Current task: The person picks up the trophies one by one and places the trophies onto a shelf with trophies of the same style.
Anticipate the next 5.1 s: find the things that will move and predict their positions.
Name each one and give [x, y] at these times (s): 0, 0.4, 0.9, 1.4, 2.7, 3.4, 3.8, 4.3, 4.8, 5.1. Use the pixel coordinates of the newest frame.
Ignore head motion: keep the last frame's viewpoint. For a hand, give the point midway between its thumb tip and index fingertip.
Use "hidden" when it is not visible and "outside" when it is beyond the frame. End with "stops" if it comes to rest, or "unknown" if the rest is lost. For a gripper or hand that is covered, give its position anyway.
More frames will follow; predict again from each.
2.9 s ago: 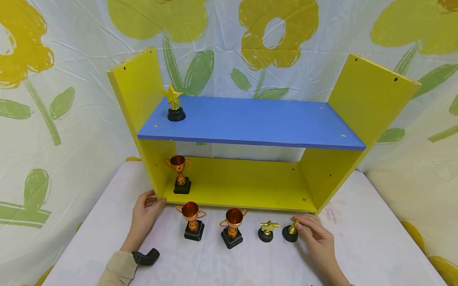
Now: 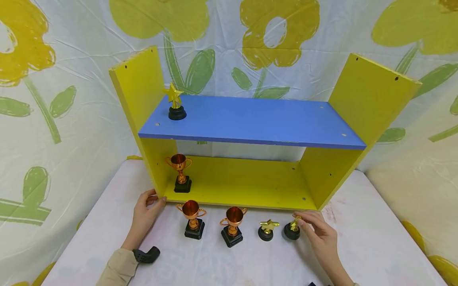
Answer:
gold star trophy with round black base: [294, 227] [293, 227] [295, 225] [293, 224] [291, 221] [291, 221] [291, 219] [290, 218] stops
right hand: [306, 219] [305, 218] [307, 216] [306, 214] [304, 211] [304, 211] [304, 209] [304, 208] [304, 205] unknown

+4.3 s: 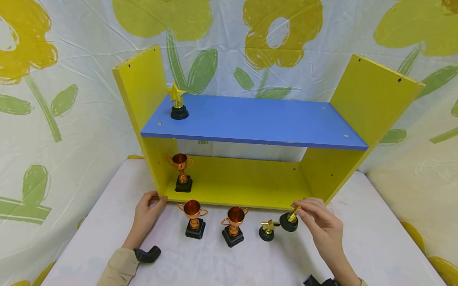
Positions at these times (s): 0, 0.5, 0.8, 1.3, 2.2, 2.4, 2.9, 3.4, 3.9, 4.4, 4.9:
gold star trophy with round black base: [291, 218] [290, 216] [290, 215] [290, 214] [286, 209] [285, 209] [283, 205] [282, 203] [281, 204] [281, 198] [279, 194]

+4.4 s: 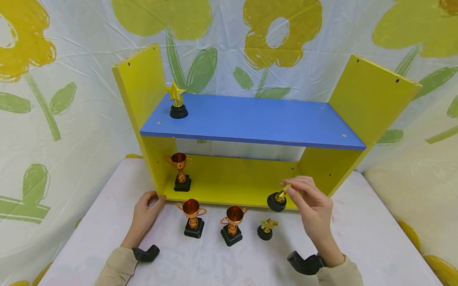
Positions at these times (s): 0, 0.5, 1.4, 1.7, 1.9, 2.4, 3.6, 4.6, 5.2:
gold star trophy with round black base: [280, 198] [278, 193] [275, 188] [273, 187] [272, 187] [272, 185] [272, 175] [271, 167] [272, 162]
right hand: [296, 186] [293, 181] [290, 176] [288, 176] [287, 175] [289, 172] [289, 159] [289, 151] [290, 144]

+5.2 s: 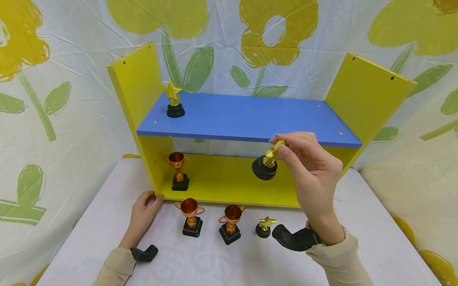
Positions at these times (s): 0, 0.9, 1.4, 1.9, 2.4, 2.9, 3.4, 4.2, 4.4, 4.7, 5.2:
gold star trophy with round black base: [269, 160] [269, 152] [271, 144] [271, 137] [271, 129] [273, 126] [272, 118] [267, 109] [262, 111] [257, 113] [253, 115]
right hand: [288, 142] [289, 132] [290, 123] [290, 114] [290, 106] [292, 103] [291, 95] [281, 84] [275, 86] [268, 89] [263, 91]

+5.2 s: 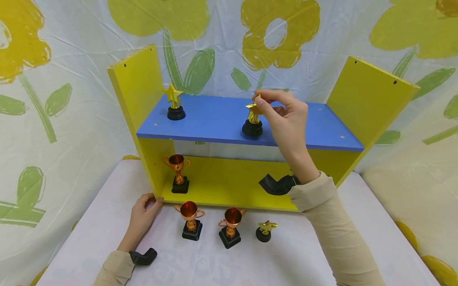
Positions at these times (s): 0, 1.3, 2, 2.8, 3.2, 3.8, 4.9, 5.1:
right hand: [264, 94] [261, 97] [262, 95] [286, 96] [291, 105] [295, 135] [307, 183] [305, 188]

